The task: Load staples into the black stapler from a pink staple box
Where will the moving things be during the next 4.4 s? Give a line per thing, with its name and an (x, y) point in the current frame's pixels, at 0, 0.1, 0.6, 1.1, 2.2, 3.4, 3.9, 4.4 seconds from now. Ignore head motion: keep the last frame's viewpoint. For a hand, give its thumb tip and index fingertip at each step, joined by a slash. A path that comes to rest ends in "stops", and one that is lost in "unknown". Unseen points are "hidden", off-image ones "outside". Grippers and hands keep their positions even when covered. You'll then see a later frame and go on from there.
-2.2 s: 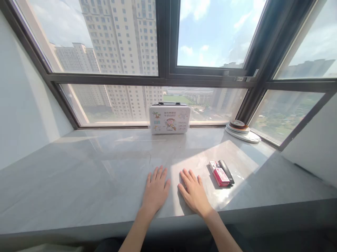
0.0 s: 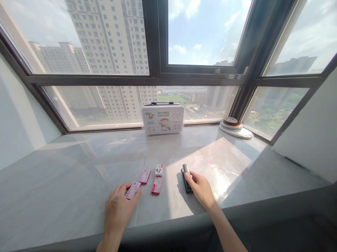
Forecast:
black stapler: (187, 178) (187, 178) (186, 179) (172, 180) (179, 179) stops
pink staple box: (157, 185) (157, 185) (161, 184) (172, 197) (170, 197) (165, 197) (171, 195) (171, 195)
left hand: (137, 188)/(133, 186) (137, 192)/(133, 188) (165, 184)/(159, 172) (172, 208)/(171, 186) (164, 206)/(163, 196) (160, 203)/(161, 195) (162, 193)/(162, 203) (166, 193)/(168, 187)
right hand: (187, 174)/(187, 180) (187, 174)/(186, 180) (186, 181)/(187, 171) (172, 183)/(168, 178) (175, 189)/(179, 196) (167, 199)/(166, 202) (178, 189)/(183, 199) (187, 172)/(187, 170)

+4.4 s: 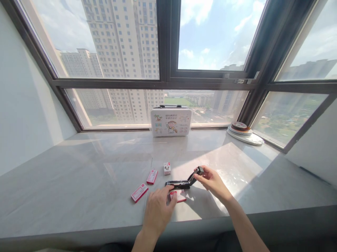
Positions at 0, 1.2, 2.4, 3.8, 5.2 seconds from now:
black stapler: (185, 182) (175, 181) (188, 183) (142, 183) (143, 184)
pink staple box: (178, 197) (147, 201) hidden hidden (134, 191)
pink staple box: (152, 176) (152, 176) (159, 168) (131, 174) (131, 176)
small white box: (167, 168) (167, 168) (169, 168) (137, 174) (137, 175)
left hand: (174, 194)/(175, 188) (150, 198)/(145, 200) (172, 178)/(167, 164) (135, 186)/(139, 174) (171, 190)/(176, 180)
right hand: (196, 175)/(195, 173) (176, 183)/(177, 180) (185, 176)/(185, 183) (143, 180)/(141, 179) (183, 188)/(181, 175)

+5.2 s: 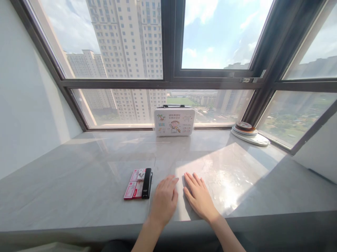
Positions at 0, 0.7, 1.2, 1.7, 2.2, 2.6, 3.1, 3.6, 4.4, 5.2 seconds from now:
black stapler: (147, 183) (147, 183) (147, 183) (147, 183) (147, 183) (147, 183) (147, 183) (147, 183) (179, 180) (190, 175)

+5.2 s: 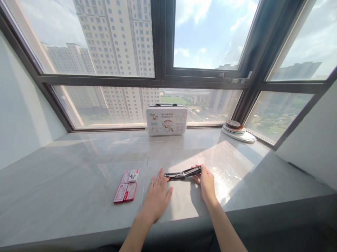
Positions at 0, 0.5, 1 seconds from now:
pink staple box: (130, 191) (131, 190) (156, 187)
left hand: (171, 188)/(170, 179) (139, 197)/(138, 185) (152, 196)/(154, 184)
right hand: (202, 164)/(196, 166) (216, 177)/(217, 175) (198, 179)/(195, 181)

